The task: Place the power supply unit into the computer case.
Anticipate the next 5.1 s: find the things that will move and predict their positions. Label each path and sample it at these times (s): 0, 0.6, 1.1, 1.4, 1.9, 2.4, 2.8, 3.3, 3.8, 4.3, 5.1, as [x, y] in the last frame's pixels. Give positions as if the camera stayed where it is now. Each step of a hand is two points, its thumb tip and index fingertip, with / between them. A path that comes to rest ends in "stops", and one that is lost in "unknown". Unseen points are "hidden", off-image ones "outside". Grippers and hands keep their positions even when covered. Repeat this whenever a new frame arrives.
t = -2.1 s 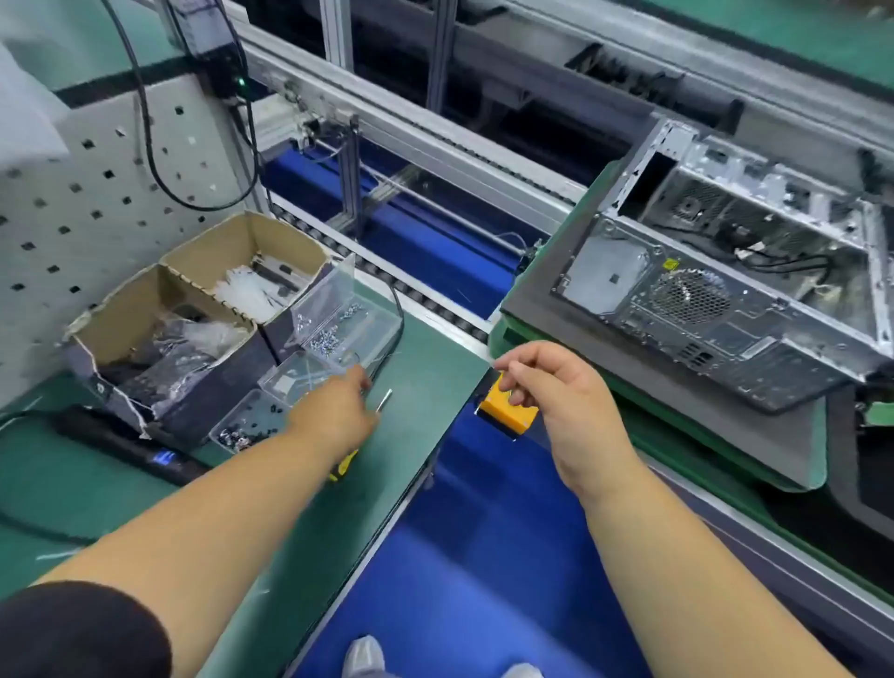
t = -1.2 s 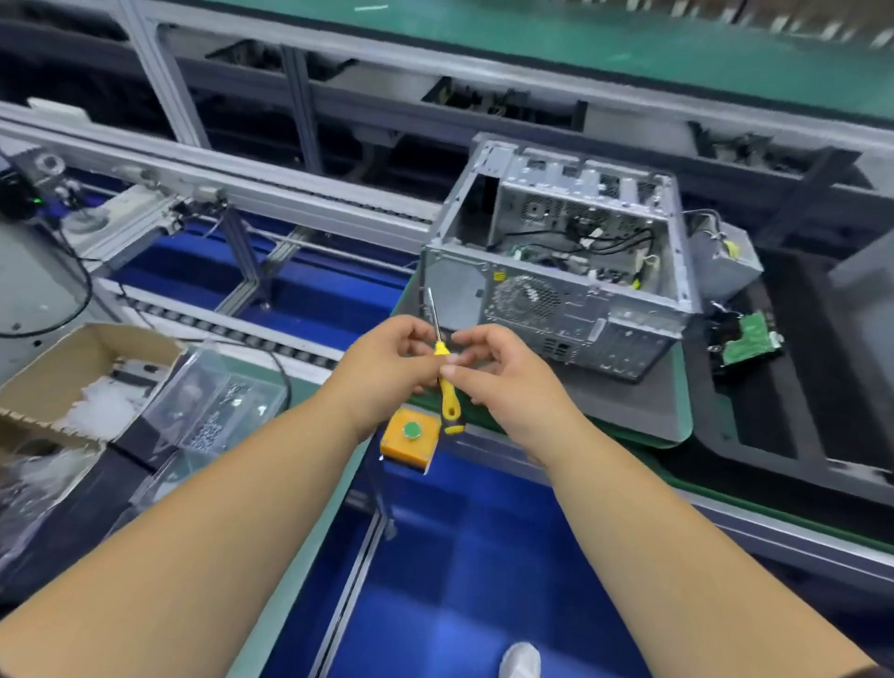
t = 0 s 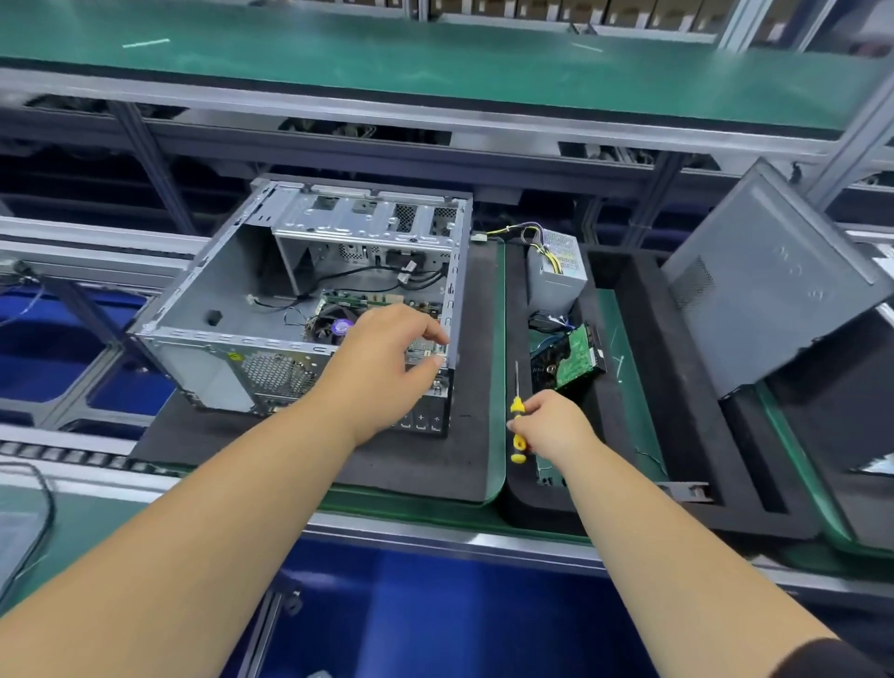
gray power supply unit: [556, 273] [556, 273] [556, 273] [556, 273] [556, 273] [555, 250] [551, 259] [561, 241] [549, 175] [453, 145] [331, 184]
left hand: [437, 355]/[447, 342] [416, 342]/[427, 327] [380, 300]/[388, 289] [418, 254]/[428, 247] [510, 227]/[522, 215] [491, 225]/[500, 209] [491, 220]/[501, 204] [488, 219]/[497, 202] [508, 190]/[487, 178] [388, 140]/[437, 167] [231, 116]/[287, 196]
right hand: [516, 424]/[518, 431] [511, 428]/[527, 419] [517, 315]/[523, 310] [535, 271]/[536, 266] [578, 245]/[580, 244] [535, 252]/[578, 236] [532, 259]/[574, 241] [558, 222]/[590, 204] [573, 148]/[593, 125] [491, 97]/[509, 74] [359, 150]/[370, 158]

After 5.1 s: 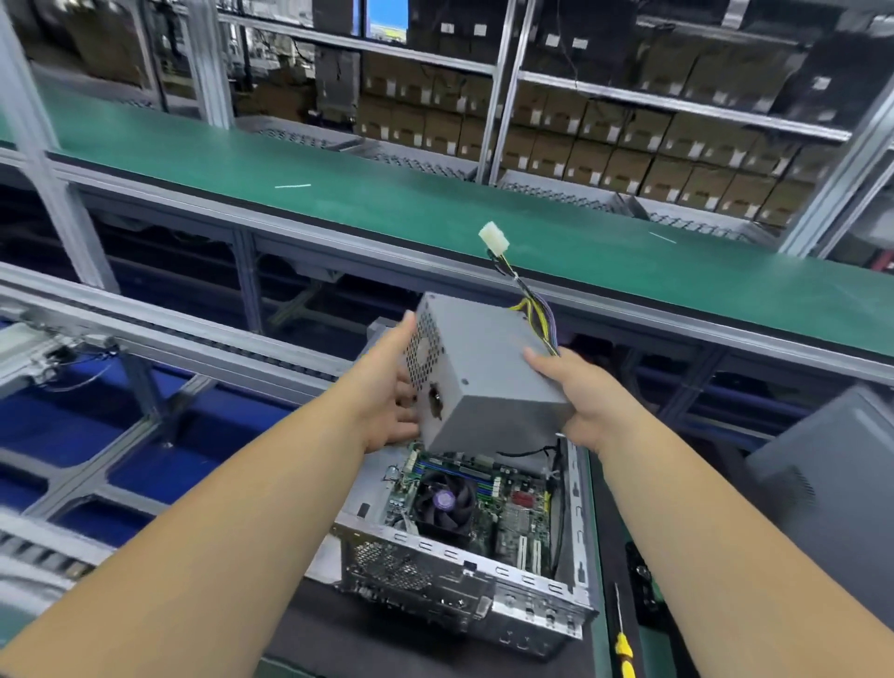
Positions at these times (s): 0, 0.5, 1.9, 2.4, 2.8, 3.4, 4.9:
gray power supply unit: [482, 375] [455, 380] [410, 379] [406, 399] [378, 446] [376, 464] [354, 450]
left hand: [422, 318]/[434, 375] [394, 302]/[422, 358] [412, 437]/[376, 341] [413, 463]/[382, 367] [309, 381]/[333, 380] [290, 397]/[313, 409] [324, 444]/[318, 429]
right hand: [519, 353]/[519, 353] [491, 370]/[494, 360] [388, 330]/[413, 365] [394, 348]/[408, 366] [377, 381]/[418, 380] [360, 404]/[403, 396] [355, 411]/[379, 404]

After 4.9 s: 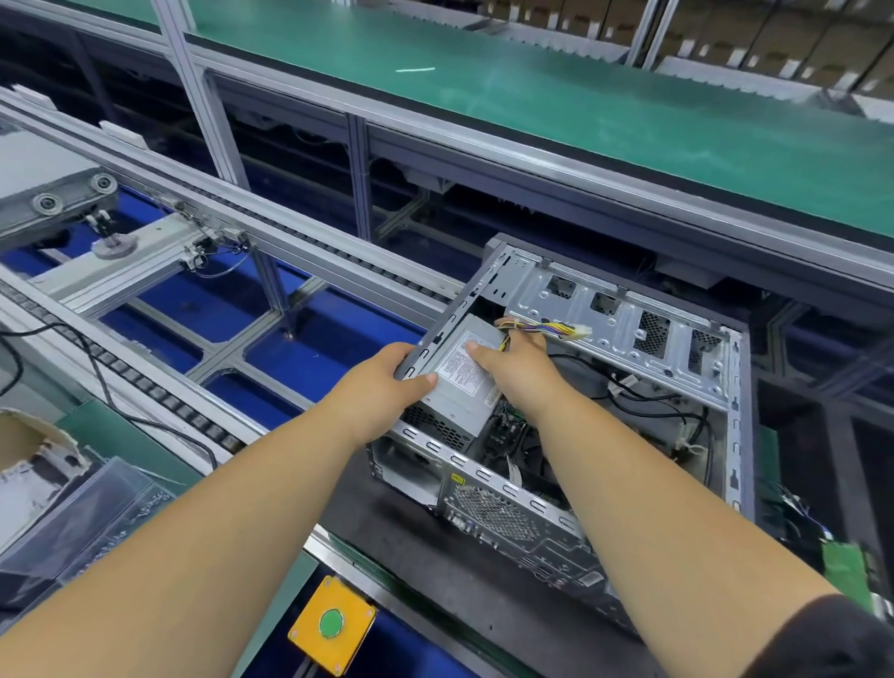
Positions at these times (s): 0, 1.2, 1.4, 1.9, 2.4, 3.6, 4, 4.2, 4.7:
left hand: [433, 371]/[427, 354] [448, 374]/[423, 360] [451, 377]/[424, 358] [414, 472]/[405, 353] [408, 445]/[447, 381] [383, 450]/[363, 373] [370, 444]/[396, 459] [378, 422]/[407, 438] [412, 396]/[436, 399]
right hand: [467, 340]/[491, 334] [472, 337]/[480, 326] [471, 339]/[476, 331] [451, 335]/[501, 327] [450, 342]/[490, 321] [493, 345]/[495, 357] [531, 331]/[520, 373] [498, 333]/[490, 352] [475, 343]/[485, 342]

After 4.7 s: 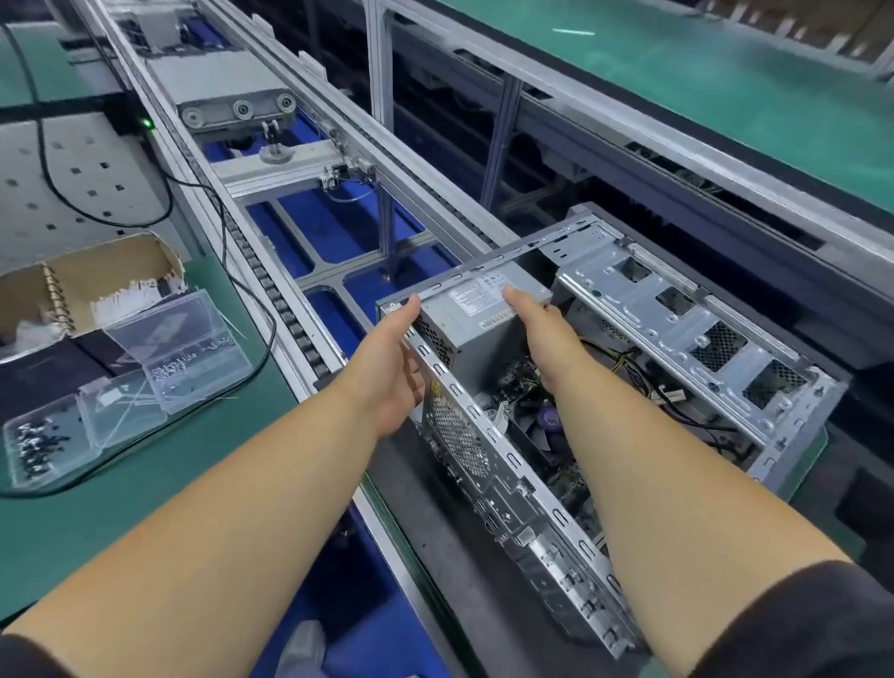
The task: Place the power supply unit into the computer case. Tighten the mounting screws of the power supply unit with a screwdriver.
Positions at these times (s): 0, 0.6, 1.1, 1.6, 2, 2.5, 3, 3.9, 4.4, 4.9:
gray power supply unit: [475, 319] [460, 330] [459, 332] [457, 332] [460, 325] [472, 344] [464, 327] stops
left hand: [423, 301]/[451, 322] [415, 309]/[426, 339] [400, 300]/[407, 349] [392, 321]/[402, 366] [405, 334]/[394, 259] [425, 370]/[456, 314] [468, 413]/[513, 355] outside/[787, 669] outside outside
right hand: [508, 283]/[531, 301] [482, 304]/[489, 316] [480, 305]/[486, 317] [478, 310]/[482, 329] [467, 309]/[511, 296] [465, 285]/[510, 289] [633, 398]/[617, 398] outside outside outside

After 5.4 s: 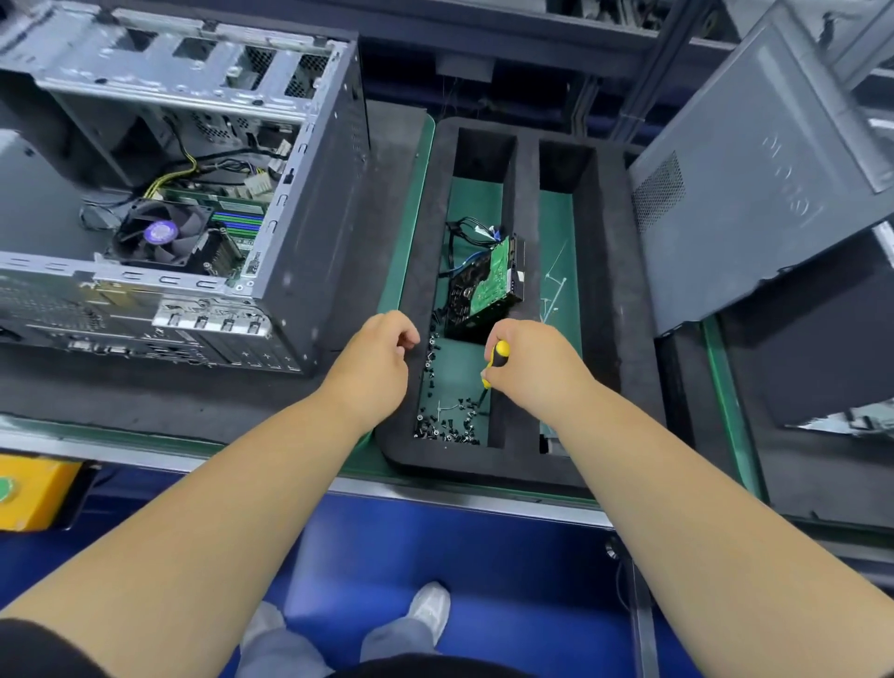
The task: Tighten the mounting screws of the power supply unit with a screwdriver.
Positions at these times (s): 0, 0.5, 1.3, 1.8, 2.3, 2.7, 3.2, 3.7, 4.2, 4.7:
yellow and gray screwdriver: [493, 369] [498, 360] [526, 261] [574, 203] [552, 134] [321, 106] outside [115, 177] [253, 131] [166, 235]
gray power supply unit: [31, 210] [31, 210] [31, 210] [31, 210] [31, 210] [31, 210] [18, 203] [5, 197] [66, 208] [85, 219]
open metal computer case: [168, 203] [168, 203] [168, 203] [168, 203] [168, 203] [168, 203] [168, 203] [157, 202] [188, 194] [181, 198]
left hand: [389, 347]/[415, 343] [422, 357]/[437, 341] [450, 314]/[463, 308] [449, 255]/[461, 253] [398, 192]/[413, 190] [189, 136]/[202, 135] outside outside outside [17, 338]/outside
right hand: [492, 368]/[490, 360] [495, 360]/[494, 351] [521, 249]/[533, 242] [583, 180]/[598, 176] [574, 92]/[591, 96] [337, 68]/[357, 91] outside [122, 178]/[144, 202] [259, 123]/[273, 152] [177, 229]/[191, 263]

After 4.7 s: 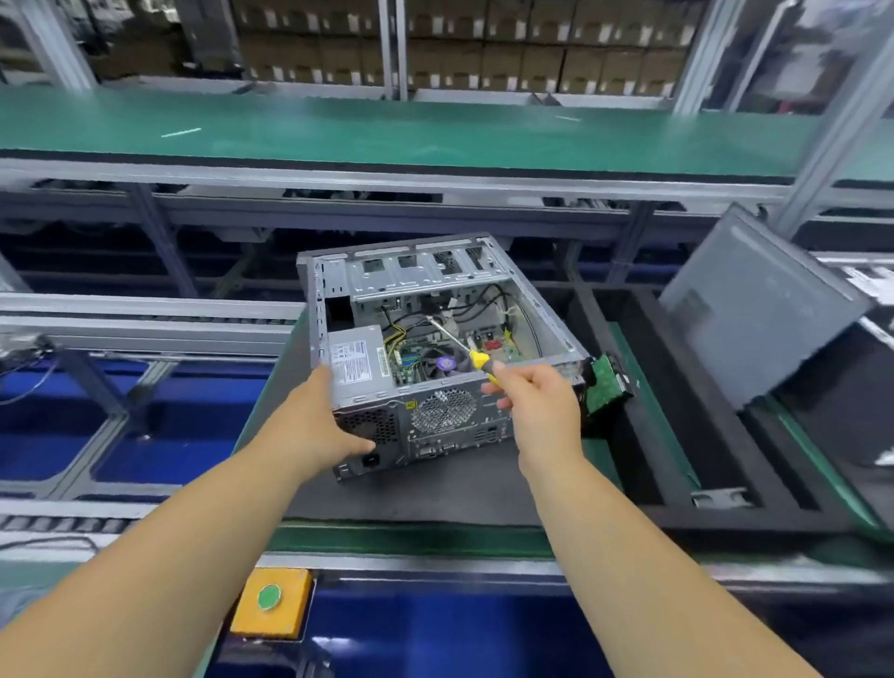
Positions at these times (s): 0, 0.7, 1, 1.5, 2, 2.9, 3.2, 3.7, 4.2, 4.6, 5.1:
yellow and gray screwdriver: [486, 366] [436, 466] [429, 470] [426, 467] [408, 463] stops
open metal computer case: [436, 350] [419, 358] stops
left hand: [375, 443]/[330, 366] [378, 416]/[381, 368] [380, 423]/[380, 371] [388, 418]/[379, 370] [380, 410]/[380, 372] [375, 405]/[378, 373] [373, 406]/[377, 374] [372, 408]/[376, 378] [372, 407]/[376, 377] [373, 409]/[373, 382] [369, 412]/[372, 387]
right hand: [498, 362]/[496, 381] [450, 463]/[455, 485] [437, 467]/[444, 487] [435, 466]/[440, 483] [404, 458]/[410, 485] [423, 459]/[389, 492] [401, 461]/[400, 486] [397, 460]/[402, 480] [396, 464]/[402, 478] [421, 449]/[395, 487] [421, 451]/[400, 489]

